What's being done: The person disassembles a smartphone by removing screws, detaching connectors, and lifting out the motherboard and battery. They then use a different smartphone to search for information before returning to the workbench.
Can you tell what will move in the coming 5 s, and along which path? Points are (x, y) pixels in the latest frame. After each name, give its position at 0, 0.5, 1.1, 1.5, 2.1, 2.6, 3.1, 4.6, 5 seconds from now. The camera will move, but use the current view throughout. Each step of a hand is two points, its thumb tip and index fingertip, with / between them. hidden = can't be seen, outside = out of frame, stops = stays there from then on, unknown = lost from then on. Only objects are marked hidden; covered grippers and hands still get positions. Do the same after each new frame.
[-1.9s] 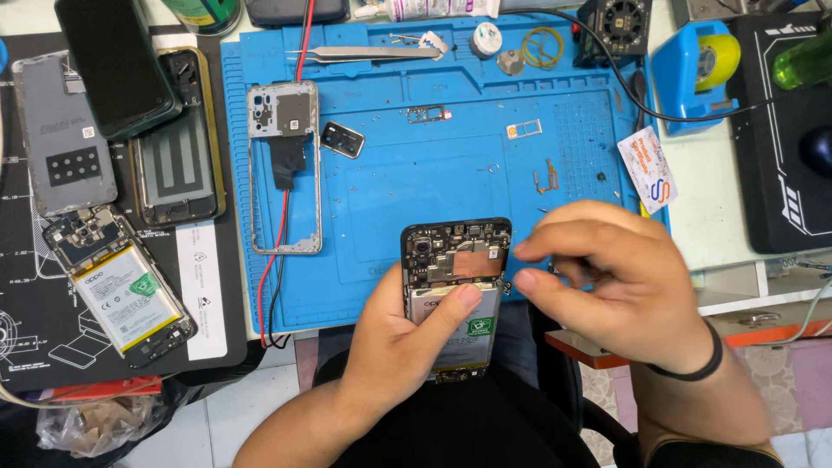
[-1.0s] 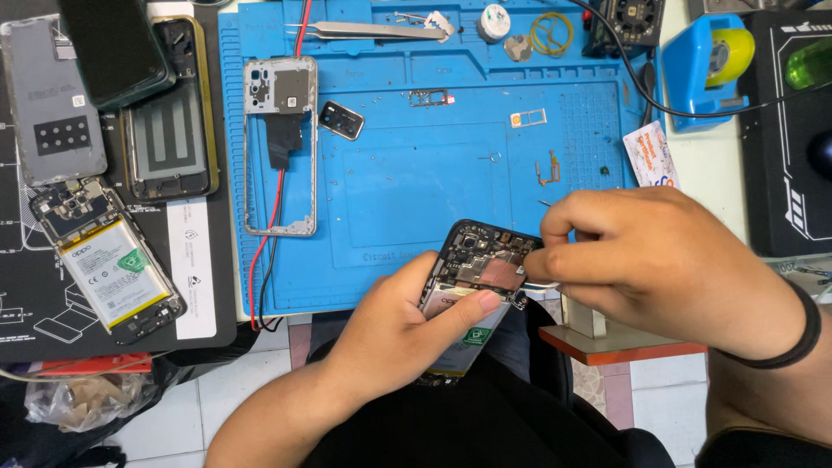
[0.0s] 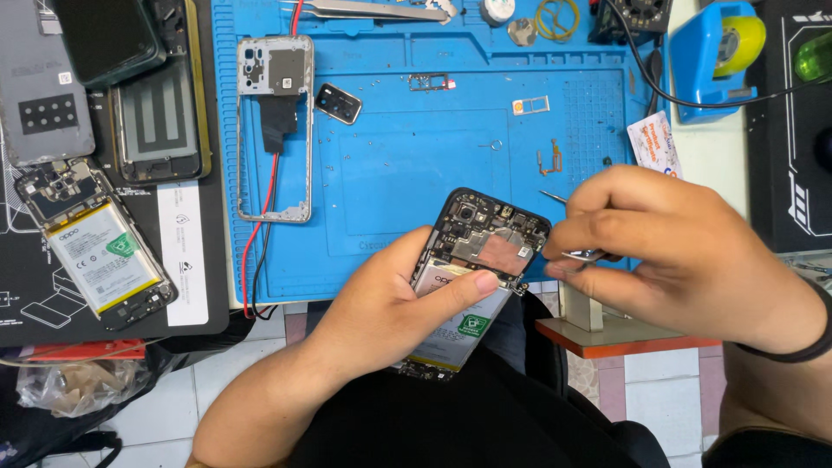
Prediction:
opened phone body with battery: (468, 286) (467, 277) (482, 273) (483, 270) (489, 272) (488, 271) (474, 254) (477, 256) (468, 254)
motherboard with copper shield: (493, 238) (495, 231) (506, 229) (504, 225) (509, 227) (506, 223) (485, 199) (490, 209) (478, 203)
curved metal tweezers: (585, 256) (549, 268) (578, 264) (592, 269) (592, 275) (613, 255) (593, 253) (578, 208) (582, 235)
small black camera module: (465, 212) (476, 202) (484, 202) (479, 199) (480, 206) (478, 201) (449, 179) (462, 196) (445, 187)
left hand: (487, 286)/(499, 252) (491, 277)/(502, 246) (504, 275)/(516, 239) (505, 269)/(520, 237) (505, 271)/(501, 250) (505, 268)/(501, 244) (488, 240)/(494, 213) (494, 250)/(487, 224) (485, 242)/(485, 217)
right hand: (566, 286)/(551, 252) (573, 277)/(549, 250) (576, 277)/(570, 247) (571, 281)/(581, 252) (572, 279)/(580, 258) (575, 269)/(587, 235) (589, 272)/(584, 241) (530, 220)/(541, 216) (525, 232)/(536, 219)

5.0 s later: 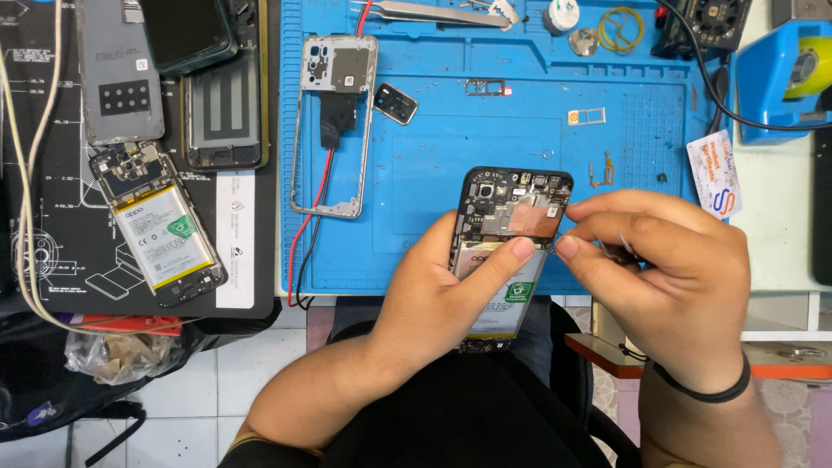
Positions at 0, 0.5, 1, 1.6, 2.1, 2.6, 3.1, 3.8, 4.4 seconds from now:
opened phone body with battery: (503, 260) (501, 262) (498, 263) (497, 260) (500, 265) (503, 268) (501, 270) (504, 278) (508, 274)
motherboard with copper shield: (517, 209) (513, 211) (511, 217) (514, 222) (516, 228) (520, 233) (519, 237) stops
curved metal tweezers: (624, 250) (625, 235) (632, 213) (612, 206) (609, 202) (615, 213) (613, 219) (606, 220) (625, 240)
small black camera module: (485, 191) (478, 191) (479, 201) (484, 210) (485, 217) (489, 218) (487, 221) (492, 214) (498, 217)
left hand: (522, 250)/(523, 224) (518, 253)/(517, 227) (518, 261)/(513, 230) (516, 261)/(505, 238) (518, 268)/(507, 245) (518, 274)/(506, 250) (518, 277)/(506, 253) (498, 269)/(502, 246) (500, 273)/(500, 231)
right hand: (564, 242)/(576, 230) (568, 236)/(582, 235) (592, 229)/(587, 204) (559, 223)/(574, 206) (566, 225)/(577, 215) (571, 234)/(584, 222) (569, 239)/(582, 227) (570, 235)/(580, 228) (571, 248)/(590, 239)

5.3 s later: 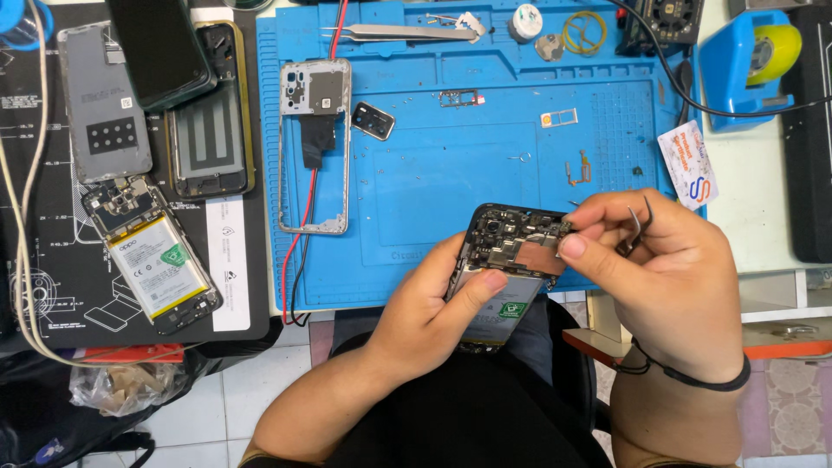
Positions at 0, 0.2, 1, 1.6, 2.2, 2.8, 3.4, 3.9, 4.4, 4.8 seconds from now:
opened phone body with battery: (502, 279) (504, 281) (501, 288) (491, 286) (494, 285) (496, 291) stops
motherboard with copper shield: (523, 244) (527, 247) (527, 251) (518, 238) (525, 217) (540, 210) (546, 197) (544, 197) (543, 230) (530, 251)
curved metal tweezers: (634, 234) (634, 234) (634, 226) (578, 249) (590, 234) (605, 232) (629, 230) (626, 231) (603, 259) (575, 289)
left hand: (498, 281)/(502, 232) (500, 282)/(501, 233) (497, 282)/(499, 239) (488, 269)/(492, 237) (491, 261)/(502, 239) (493, 266)/(512, 240) (491, 269)/(511, 244) (492, 268)/(512, 246) (493, 269)/(507, 241) (493, 282)/(504, 248)
right hand: (571, 244)/(577, 220) (569, 247)/(578, 221) (583, 237)/(578, 210) (522, 278)/(544, 208) (546, 233)/(561, 204) (554, 212)/(571, 186) (570, 201)/(589, 185) (569, 204)/(590, 189) (538, 246)/(562, 213) (518, 282)/(551, 238)

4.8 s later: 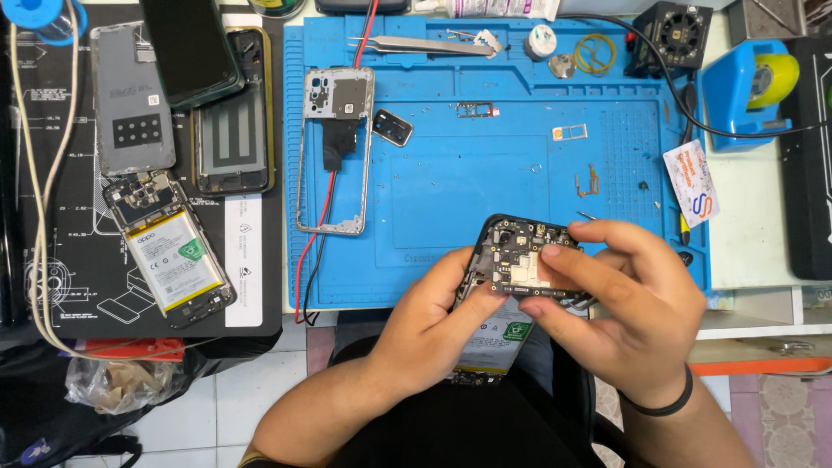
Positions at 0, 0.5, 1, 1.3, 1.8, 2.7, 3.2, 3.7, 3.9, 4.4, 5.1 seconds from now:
opened phone body with battery: (502, 304) (505, 302) (503, 297) (501, 298) (500, 307) (499, 310) (534, 305) (550, 297) (526, 311) (508, 369) (482, 388)
motherboard with copper shield: (536, 260) (554, 233) (522, 247) (523, 250) (526, 259) (516, 265) (559, 292) (574, 275) (560, 258) (529, 310) (507, 336)
curved metal tweezers: (580, 299) (609, 267) (581, 272) (565, 274) (568, 277) (580, 272) (601, 281) (635, 270) (618, 268) (575, 335) (553, 375)
small black camera module: (497, 225) (501, 228) (501, 221) (509, 224) (506, 233) hidden hidden hidden hidden (505, 286) (483, 315)
left hand: (497, 290)/(509, 257) (500, 281)/(518, 254) (491, 271)/(513, 251) (487, 278)/(517, 252) (474, 280)/(513, 258) (502, 306)/(521, 257) (539, 332)/(564, 273) (549, 320)/(564, 276) (537, 308)/(549, 260) (499, 345)/(517, 305) (459, 321)/(493, 289)
right hand: (523, 291)/(557, 247) (555, 240)/(574, 217) (513, 275)/(543, 234) (508, 284)/(542, 231) (507, 286)/(544, 227) (535, 260)/(532, 231) (597, 298)/(589, 272) (590, 294)/(607, 239) (566, 297)/(595, 230) (533, 341)/(548, 277) (508, 359)/(529, 304)

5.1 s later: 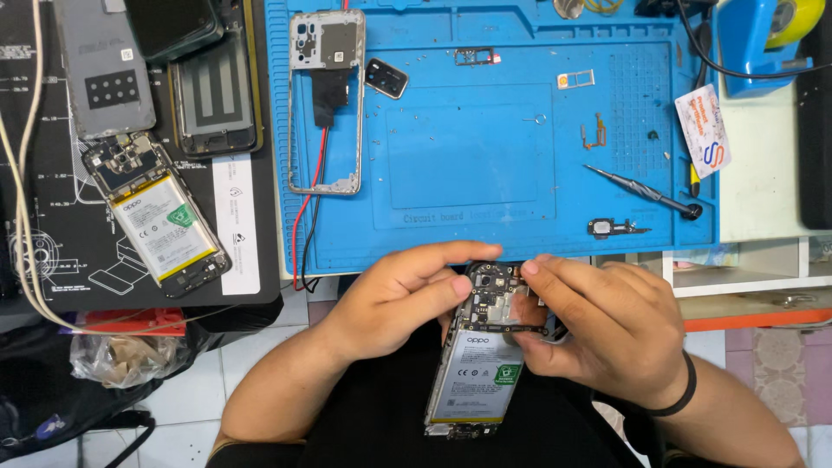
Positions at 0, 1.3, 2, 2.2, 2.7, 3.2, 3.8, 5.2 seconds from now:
opened phone body with battery: (485, 351) (456, 368) (456, 373) (458, 370) (461, 370) stops
motherboard with copper shield: (510, 299) (479, 320) (477, 325) (477, 323) (482, 321) (476, 321) (501, 287) (525, 197)
curved metal tweezers: (556, 335) (514, 355) (545, 335) (548, 333) (554, 329) (516, 342) (582, 275) (466, 320)
small black camera module: (485, 279) (444, 300) (444, 306) (446, 305) (447, 301) (451, 301) (453, 284) hidden
left hand: (461, 286)/(494, 253) (422, 304)/(437, 287) (419, 315)/(438, 290) (420, 316)/(443, 286) (428, 313)/(449, 282) (431, 314)/(453, 280) (442, 340)/(452, 259) (454, 351)/(462, 258)
right hand: (511, 321)/(532, 266) (483, 346)/(494, 286) (484, 359)/(468, 313) (485, 354)/(471, 309) (482, 356)/(477, 308) (481, 345)/(483, 286) (533, 290)/(532, 263) (470, 312)/(463, 267)

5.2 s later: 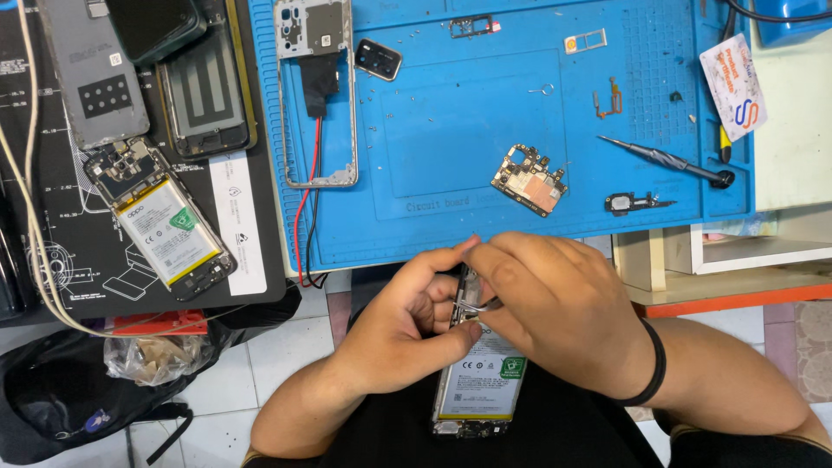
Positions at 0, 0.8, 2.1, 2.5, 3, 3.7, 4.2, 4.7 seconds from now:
opened phone body with battery: (481, 351) (491, 352) (486, 356) (488, 352) (488, 345) (488, 269) (508, 293) (515, 294)
curved metal tweezers: (481, 308) (509, 287) (490, 307) (516, 269) (550, 25) (615, 251) (622, 294) (615, 290)
left hand: (471, 338)/(475, 244) (482, 339)/(488, 251) (478, 348)/(477, 263) (475, 345)/(476, 254) (469, 339)/(462, 246) (458, 285)/(411, 164) (474, 320)/(435, 207) (476, 335)/(434, 228)
right hand: (486, 299)/(475, 254) (504, 282)/(491, 239) (490, 302)/(480, 244) (510, 257)/(502, 210) (564, 44)/(557, 30) (570, 265)/(555, 230) (568, 311)/(571, 272) (565, 309)/(565, 276)

